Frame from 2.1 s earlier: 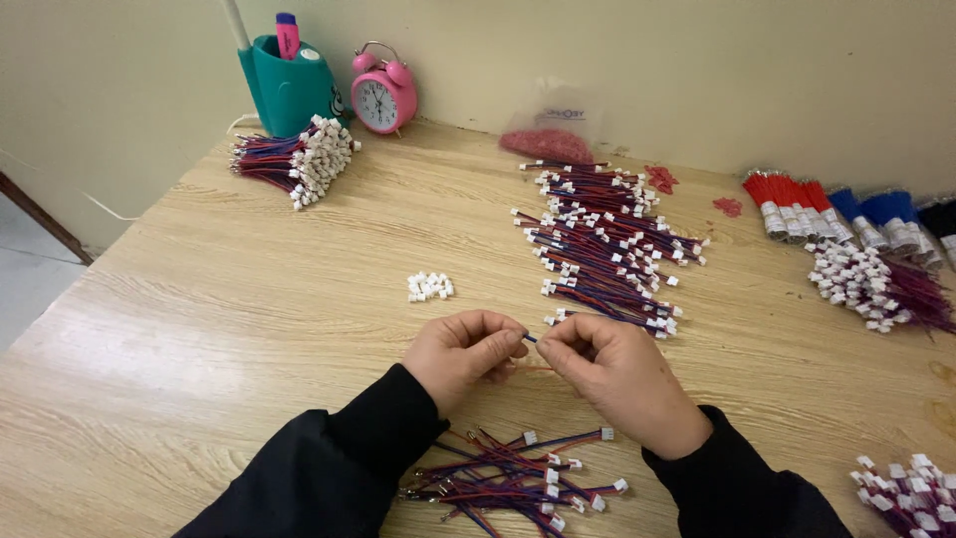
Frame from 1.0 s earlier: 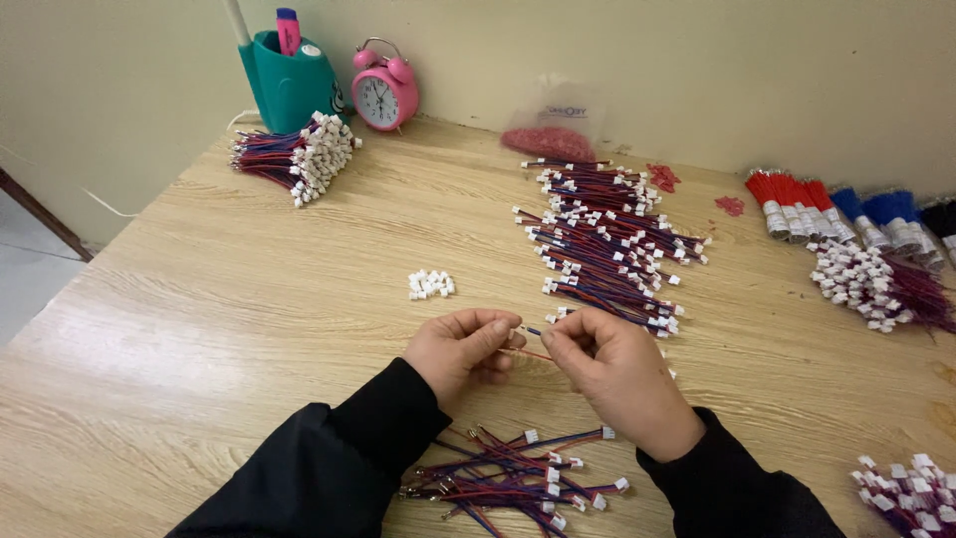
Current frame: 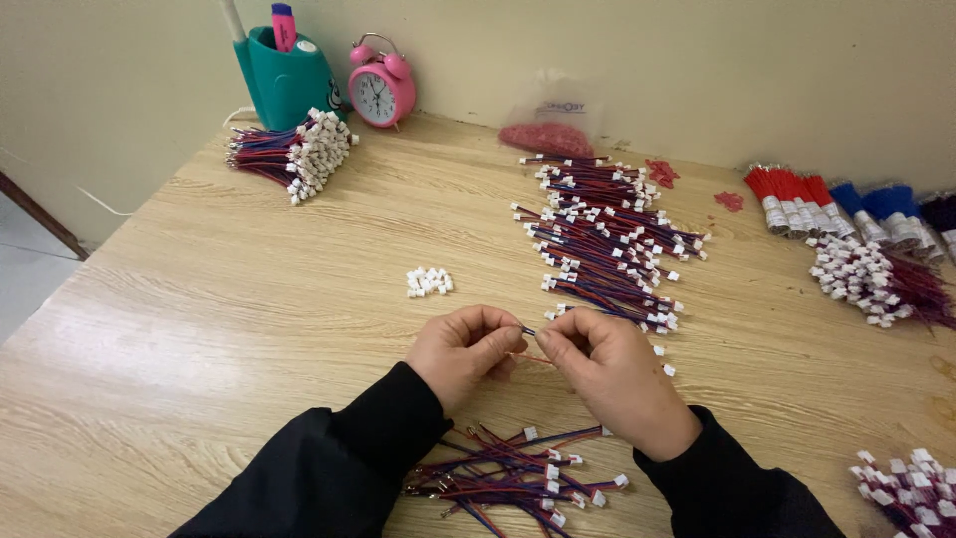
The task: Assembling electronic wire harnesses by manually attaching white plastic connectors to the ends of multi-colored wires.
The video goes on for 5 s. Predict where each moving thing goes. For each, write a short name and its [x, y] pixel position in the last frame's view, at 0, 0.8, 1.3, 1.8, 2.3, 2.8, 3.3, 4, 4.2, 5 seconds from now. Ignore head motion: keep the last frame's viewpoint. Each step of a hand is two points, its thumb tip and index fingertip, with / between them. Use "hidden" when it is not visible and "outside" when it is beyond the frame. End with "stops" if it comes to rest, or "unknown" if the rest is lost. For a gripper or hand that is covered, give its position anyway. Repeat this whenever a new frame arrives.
right hand: [541, 336]/[539, 344] [542, 341]/[541, 352] [545, 342]/[547, 360] [547, 346]/[550, 358] [546, 345]/[549, 358] [549, 346]/[552, 360] [547, 345]/[552, 359] [551, 348]/[556, 362] [547, 349]/[553, 364] [540, 348]/[542, 363]

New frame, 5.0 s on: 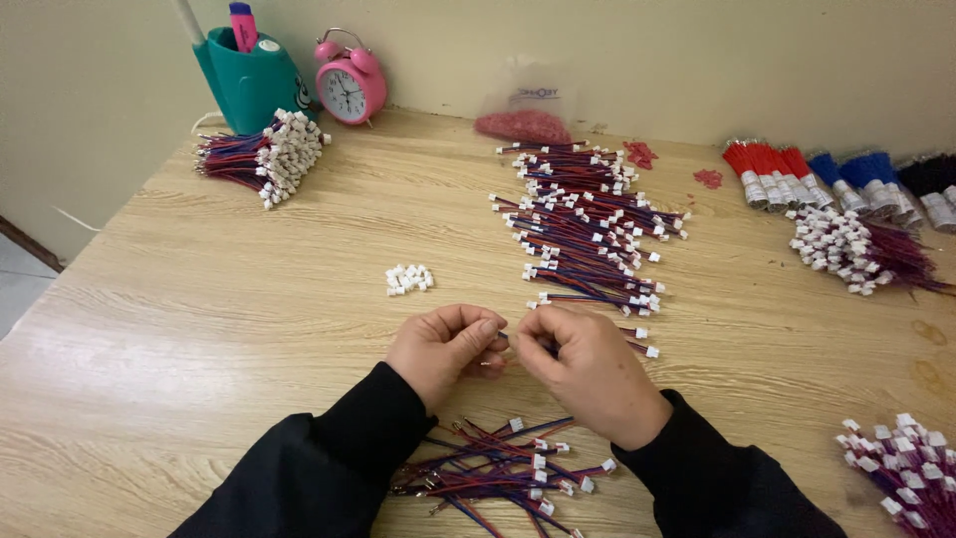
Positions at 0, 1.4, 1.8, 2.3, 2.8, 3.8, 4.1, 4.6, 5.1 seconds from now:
red and blue wire pair: [509, 339] [512, 325] [535, 335] [584, 311] [591, 325] hidden hidden hidden hidden
red and blue wire pair: [535, 429] [535, 429] [535, 429] [535, 429] [562, 413] [518, 306] [500, 347] [528, 321] [501, 324]
white plastic connector: hidden [494, 323] [506, 326] [535, 304] [534, 302] hidden hidden hidden hidden
left hand: [493, 326]/[498, 327] [487, 315]/[498, 316] [498, 326]/[504, 326] [490, 310]/[491, 296] [534, 479]/[522, 442] [512, 332]/[503, 290] [521, 350]/[525, 345] [478, 321]/[479, 330] [493, 322]/[496, 322]
right hand: [520, 338]/[523, 354] [517, 330]/[521, 337] [510, 333]/[514, 335] [564, 310]/[555, 299] [593, 407]/[604, 397] [561, 317]/[562, 284] [530, 356]/[527, 321] [575, 352]/[572, 301] [508, 326]/[512, 337]

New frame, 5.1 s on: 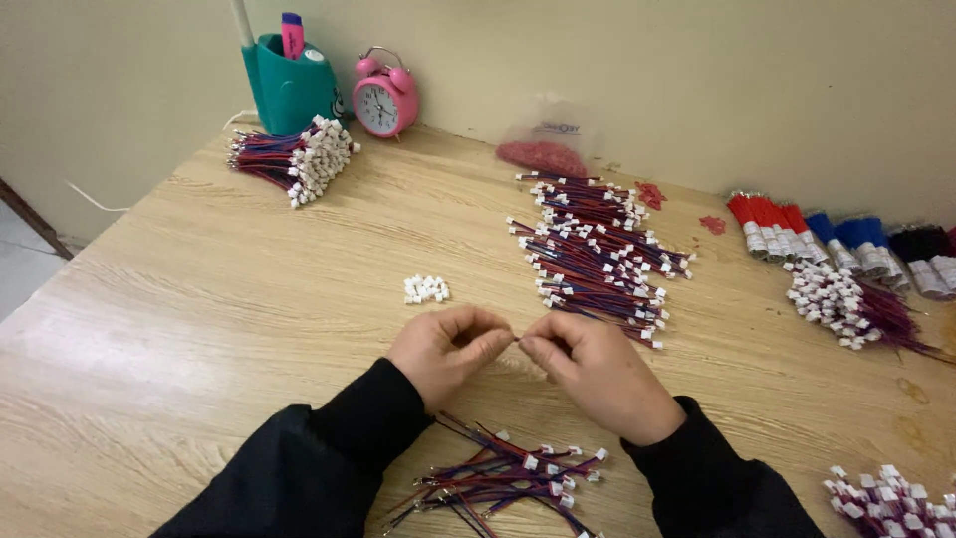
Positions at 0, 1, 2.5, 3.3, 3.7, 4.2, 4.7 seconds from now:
left hand: [508, 338]/[509, 339] [500, 338]/[503, 343] [446, 304]/[444, 305] [490, 308]/[492, 313] [489, 325]/[497, 321] [495, 329]/[506, 326] [498, 333]/[505, 329]

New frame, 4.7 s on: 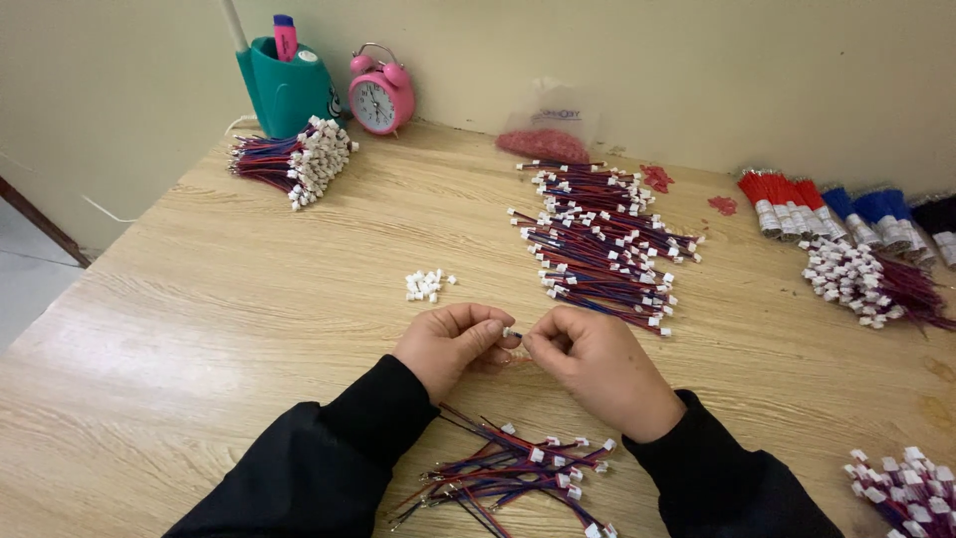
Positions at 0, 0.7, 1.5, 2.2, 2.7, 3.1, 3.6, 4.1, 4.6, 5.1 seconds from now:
red and blue wire pair: [521, 338] [524, 340] [518, 329] [518, 330] [521, 331] [520, 331] [522, 331] [546, 316] [534, 355] [534, 355]
red and blue wire pair: hidden hidden hidden hidden hidden hidden hidden hidden [487, 442] [505, 387]
white plastic connector: [506, 332] [508, 334] [503, 326] [503, 326] [503, 328] [502, 328] [502, 328] [527, 309] [544, 303] hidden
left hand: [500, 326]/[508, 321] [501, 326]/[508, 322] [498, 320]/[503, 316] [497, 320]/[504, 317] [496, 319]/[504, 319] [498, 321]/[504, 320] [498, 321]/[504, 319] [486, 313]/[494, 299] [470, 307]/[477, 294] [513, 362]/[508, 348]
right hand: [528, 342]/[531, 347] [530, 345]/[533, 351] [525, 327]/[511, 324] [523, 336]/[531, 340] [525, 337]/[534, 344] [530, 328]/[536, 344] [529, 332]/[534, 345] [541, 322]/[546, 322] [467, 461]/[480, 435] [498, 381]/[514, 379]

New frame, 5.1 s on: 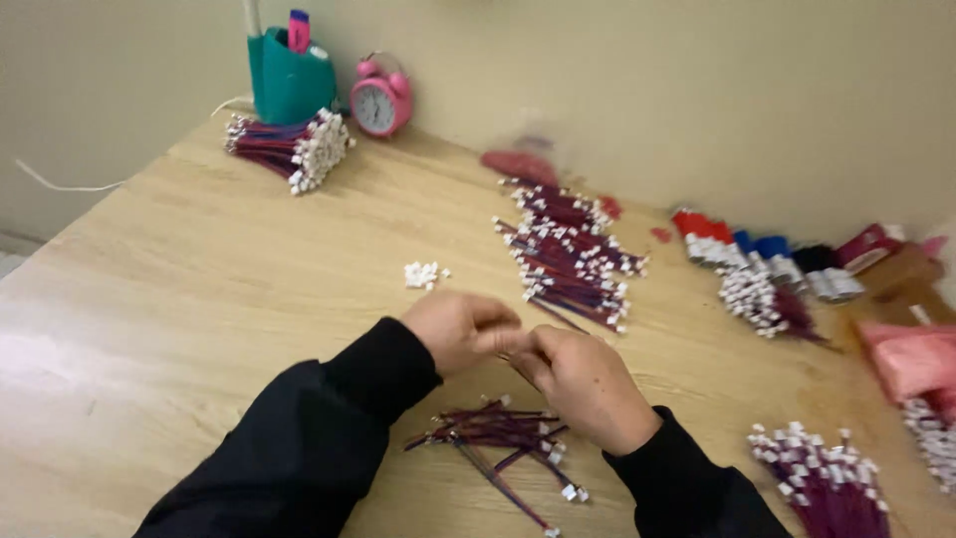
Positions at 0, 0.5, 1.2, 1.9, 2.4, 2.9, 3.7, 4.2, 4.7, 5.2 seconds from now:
red and blue wire pair: [515, 363] [535, 350] [538, 325] [507, 313] [500, 305] [501, 302] [506, 304] [517, 309] stops
left hand: [528, 340]/[516, 332] [517, 348]/[512, 347] [494, 324]/[498, 322] [498, 313]/[495, 311] [492, 304]/[490, 305] [493, 303]/[491, 306] [502, 301]/[500, 301] [440, 268]/[443, 252] [451, 277]/[450, 273] [482, 293]/[485, 283]
right hand: [512, 357]/[521, 358] [553, 356]/[546, 354] [578, 341]/[575, 337] [512, 317]/[521, 332] [506, 312]/[510, 325] [511, 307]/[509, 323] [513, 307]/[506, 303] [520, 313]/[522, 324] [525, 313]/[517, 312] [530, 313]/[523, 314]

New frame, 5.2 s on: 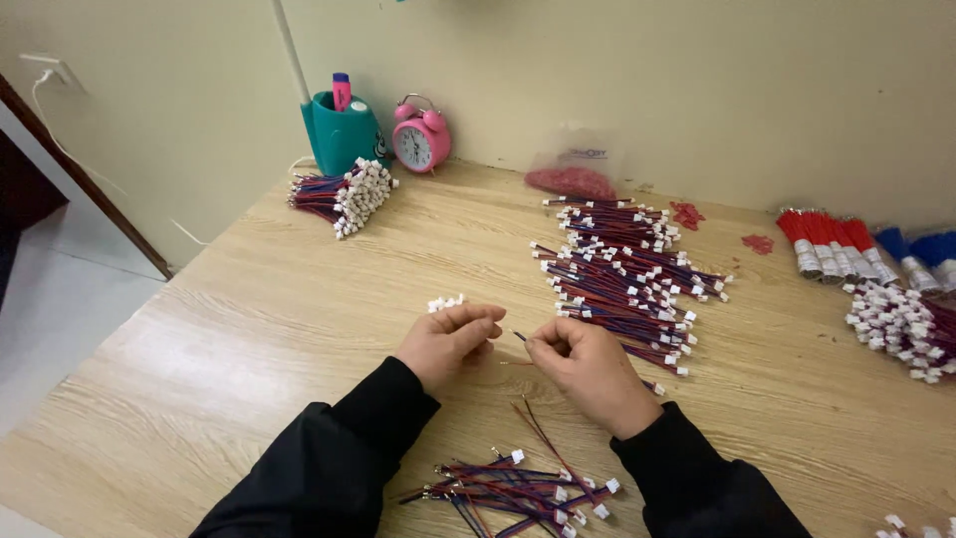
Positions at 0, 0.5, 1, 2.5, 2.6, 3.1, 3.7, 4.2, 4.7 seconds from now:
left hand: [491, 324]/[498, 312] [497, 327]/[504, 328] [506, 337]/[509, 336] [509, 336]/[511, 341] [507, 337]/[510, 341] [506, 334]/[510, 337] [508, 335]/[510, 334] [498, 330]/[504, 332] [499, 336]/[507, 329]

